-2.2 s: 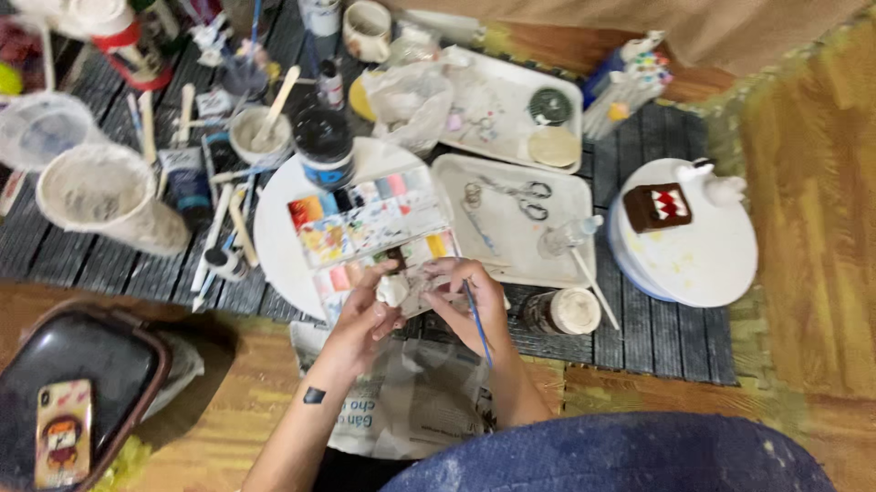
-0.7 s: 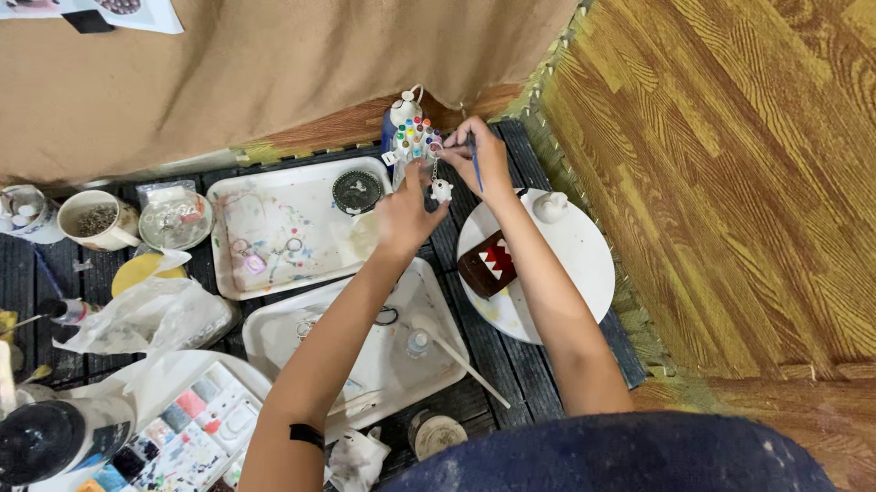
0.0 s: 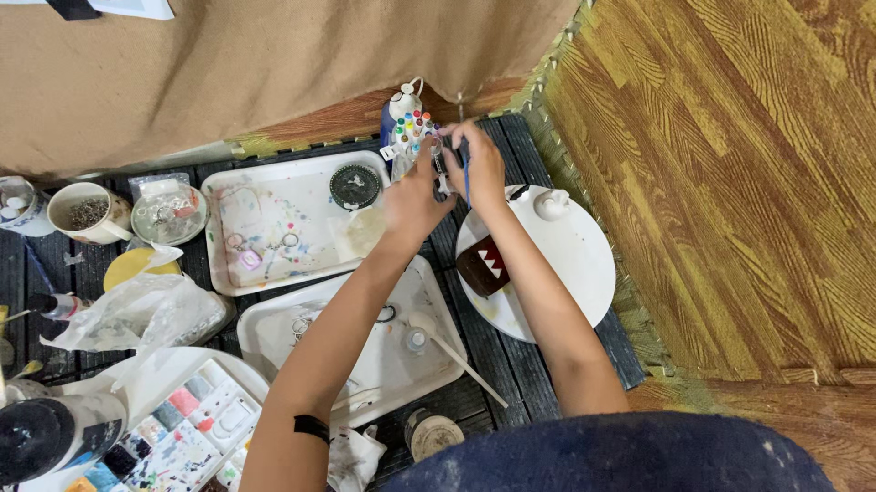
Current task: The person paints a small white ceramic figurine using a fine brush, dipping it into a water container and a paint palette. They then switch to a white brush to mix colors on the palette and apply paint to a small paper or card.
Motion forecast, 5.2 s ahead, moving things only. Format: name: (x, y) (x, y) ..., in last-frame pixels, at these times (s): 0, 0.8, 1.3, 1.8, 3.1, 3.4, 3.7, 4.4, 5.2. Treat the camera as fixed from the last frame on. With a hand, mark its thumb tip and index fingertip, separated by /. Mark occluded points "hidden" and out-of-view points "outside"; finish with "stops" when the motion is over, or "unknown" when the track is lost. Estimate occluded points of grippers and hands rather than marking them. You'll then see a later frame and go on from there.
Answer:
fine blue paintbrush: (465, 164) (502, 198) (548, 255) (481, 381) (353, 456) (357, 449) (362, 459) (354, 459) (342, 445)
tiny orange figurine piece: hidden hidden hidden (289, 349) (293, 426) (298, 432) (300, 434) (298, 445) (290, 449)
left hand: (453, 200)/(422, 134) (445, 215)/(423, 149) (399, 240)/(396, 223) (277, 359)/(288, 340) (292, 436)/(289, 422) (291, 435)/(298, 417) (292, 456)/(291, 435) (279, 475)/(277, 467) (286, 467)/(276, 456)
right hand: (446, 151)/(460, 145) (480, 174)/(493, 173) (519, 235)/(527, 236) (440, 363)/(438, 356) (304, 446)/(332, 441) (305, 446)/(337, 440) (309, 434)/(342, 445) (313, 439)/(334, 444) (306, 440)/(324, 433)

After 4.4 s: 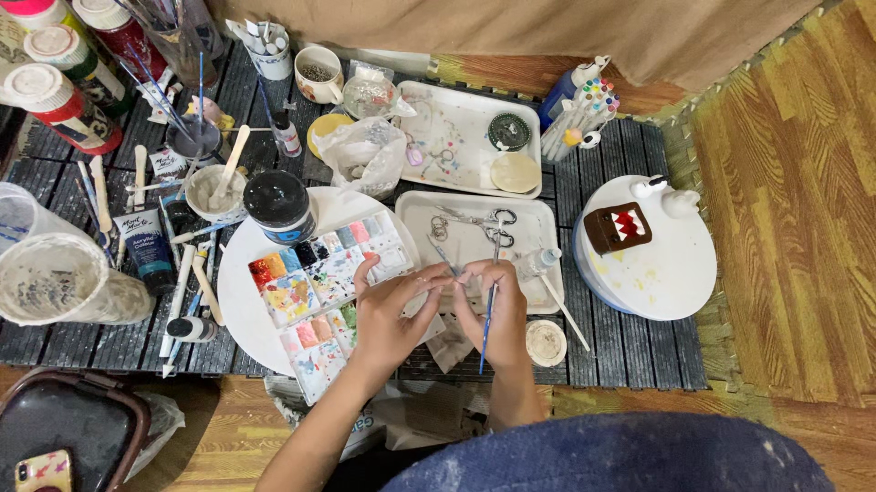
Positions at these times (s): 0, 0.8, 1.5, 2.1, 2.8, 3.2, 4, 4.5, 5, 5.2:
fine blue paintbrush: (490, 303) (475, 296) (481, 297) (477, 305) (473, 294) (479, 300) (476, 294) (476, 293) (473, 298) (473, 300)
tiny orange figurine piece: (456, 275) (441, 281) (429, 286) (430, 281) hidden hidden hidden (429, 282) stops
left hand: (436, 290)/(443, 279) (438, 290)/(440, 274) (426, 291)/(418, 263) (421, 287)/(422, 273) (432, 291)/(433, 283) (425, 286)/(429, 277) (426, 288)/(423, 272) stops
right hand: (458, 281)/(483, 283) (444, 286)/(469, 279) (446, 283)/(474, 283) (438, 287)/(468, 290) (442, 287)/(464, 278) (447, 282)/(470, 278) (446, 283)/(469, 275) (441, 283)/(469, 280) (435, 287)/(464, 284) (432, 288)/(464, 288)

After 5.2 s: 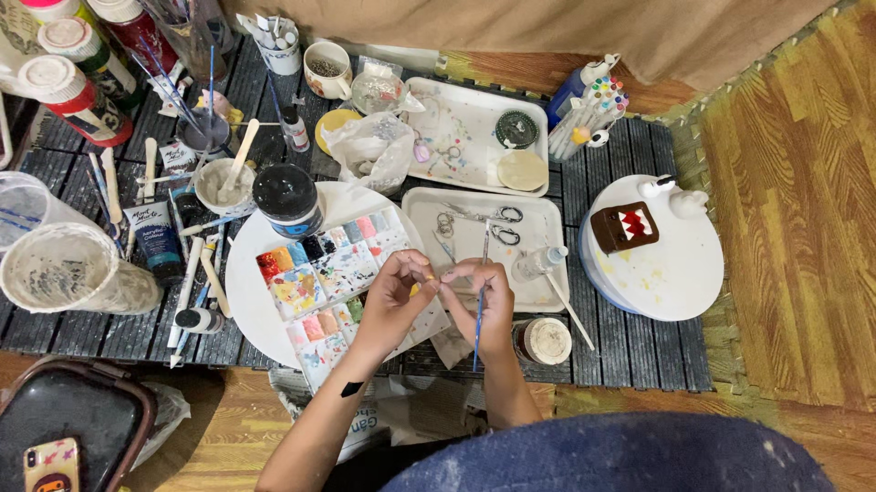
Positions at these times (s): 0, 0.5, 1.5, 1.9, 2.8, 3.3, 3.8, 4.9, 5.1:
fine blue paintbrush: (480, 298) (484, 299) (514, 292) (519, 292) (488, 296) (478, 282) (489, 282) (498, 299) (495, 299)
tiny orange figurine piece: (433, 277) (430, 280) (461, 278) (445, 275) (430, 282) (427, 269) (438, 268) stops
left hand: (436, 288)/(428, 265) (421, 270)/(427, 262) (456, 287)/(456, 276) (439, 275)/(442, 264) (414, 273)/(423, 273) (417, 274)/(433, 253) (426, 274)/(448, 254) (435, 278)/(447, 251) (438, 274)/(449, 250)
right hand: (440, 285)/(472, 285) (439, 287)/(476, 284) (468, 278)/(499, 275) (484, 266)/(506, 267) (440, 291)/(473, 284) (436, 286)/(466, 274) (441, 283)/(475, 272) (452, 287)/(485, 288) (463, 281)/(487, 283)

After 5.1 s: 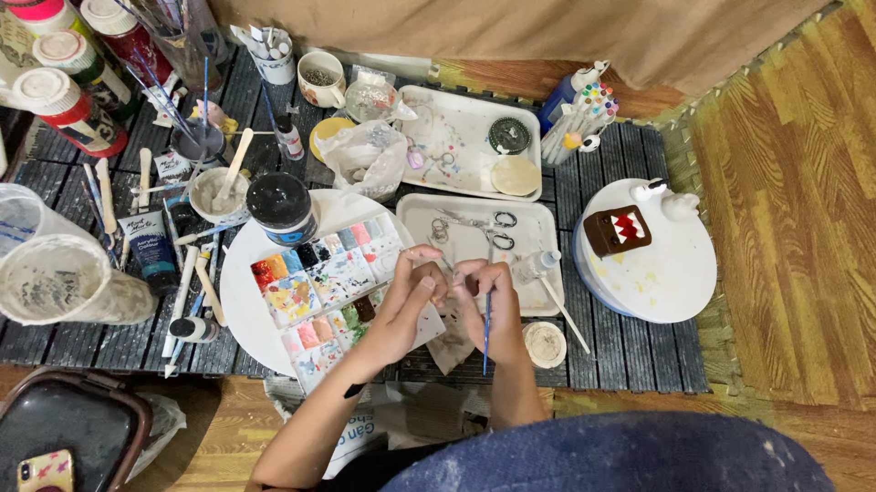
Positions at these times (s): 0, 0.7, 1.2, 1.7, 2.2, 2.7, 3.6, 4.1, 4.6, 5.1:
fine blue paintbrush: (489, 303) (518, 295) (507, 309) (510, 310) (513, 305) (503, 303) (290, 122) (240, 86) (236, 99) (224, 103)
tiny orange figurine piece: (428, 275) (446, 286) (458, 294) (462, 282) (463, 278) (453, 279) hidden hidden hidden hidden
left hand: (432, 279)/(442, 256) (437, 278)/(431, 266) (451, 297)/(442, 280) (444, 288)/(445, 276) (447, 288)/(442, 263) (440, 283)/(409, 284) (284, 314)/(278, 315) (279, 276)/(279, 278) (263, 254)/(270, 256) (260, 258)/(270, 262)
right hand: (457, 286)/(481, 288) (490, 268)/(511, 277) (473, 285)/(495, 292) (474, 291)/(499, 295) (466, 284)/(500, 290) (455, 292)/(489, 292) (283, 122)/(264, 116) (239, 75)/(243, 84) (231, 87)/(243, 85) (226, 104)/(238, 104)

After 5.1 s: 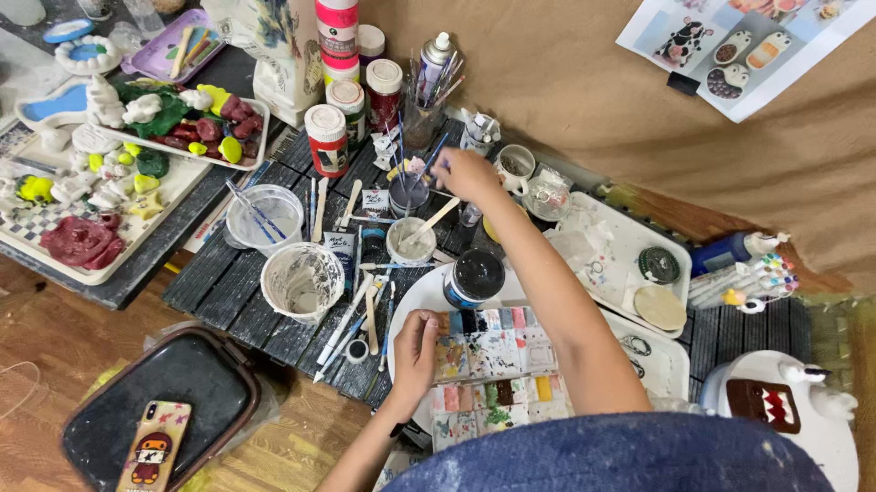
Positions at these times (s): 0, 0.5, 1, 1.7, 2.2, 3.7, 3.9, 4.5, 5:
fine blue paintbrush: (431, 168) (440, 166) (448, 163) (450, 168) (445, 172) (445, 161) stops
right hand: (433, 169)/(441, 172) (439, 155)/(449, 158) (454, 145)/(462, 150) (462, 159)/(467, 151) (454, 161)/(457, 157) (451, 151)/(455, 151) (453, 145)/(457, 147) stops

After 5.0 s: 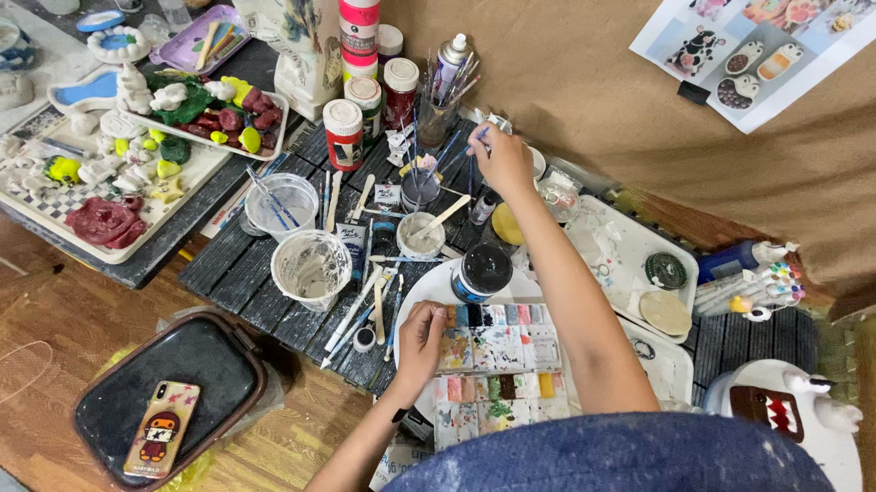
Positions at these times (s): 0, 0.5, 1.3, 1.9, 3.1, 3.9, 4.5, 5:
fine blue paintbrush: (463, 150) (462, 145) (460, 149) (467, 143) (435, 150) stops
right hand: (471, 141)/(474, 139) (464, 136)/(475, 132) (466, 145)/(473, 140) (476, 134)/(483, 127) (421, 167)/(430, 144) (446, 170)/(422, 149) (449, 134)/(450, 131) (458, 138)/(459, 134)

